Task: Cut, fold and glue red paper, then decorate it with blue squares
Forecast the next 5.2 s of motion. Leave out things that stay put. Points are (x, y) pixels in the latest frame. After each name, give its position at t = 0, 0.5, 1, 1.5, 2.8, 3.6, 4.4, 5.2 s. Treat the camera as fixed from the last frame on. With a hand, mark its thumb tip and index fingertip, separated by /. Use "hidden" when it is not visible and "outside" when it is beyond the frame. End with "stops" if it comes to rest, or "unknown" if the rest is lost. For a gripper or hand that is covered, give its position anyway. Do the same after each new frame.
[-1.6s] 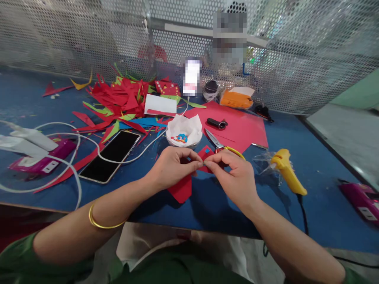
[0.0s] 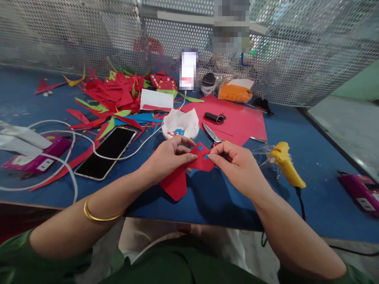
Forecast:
folded red paper cutout: (187, 169) (185, 172) (185, 171) (185, 171) (180, 174) (183, 172) (184, 167) (183, 165)
small blue square: (206, 157) (201, 160) (201, 159) (200, 158) (196, 163) (199, 160) (199, 154) (197, 151)
yellow hot glue gun: (285, 162) (285, 162) (285, 162) (285, 162) (285, 162) (285, 162) (281, 155) hidden
left hand: (201, 157)/(194, 150) (201, 159)/(198, 163) (203, 159)/(199, 163) (202, 160)/(196, 164) (203, 157)/(193, 165) (203, 163)/(197, 168) (199, 162)/(193, 165) (199, 161)/(195, 161)
right hand: (210, 154)/(211, 160) (206, 157)/(208, 163) (206, 156)/(207, 162) (206, 155)/(207, 156) (205, 158)/(205, 156) (207, 156)/(208, 154) (276, 160)/(283, 164) unknown

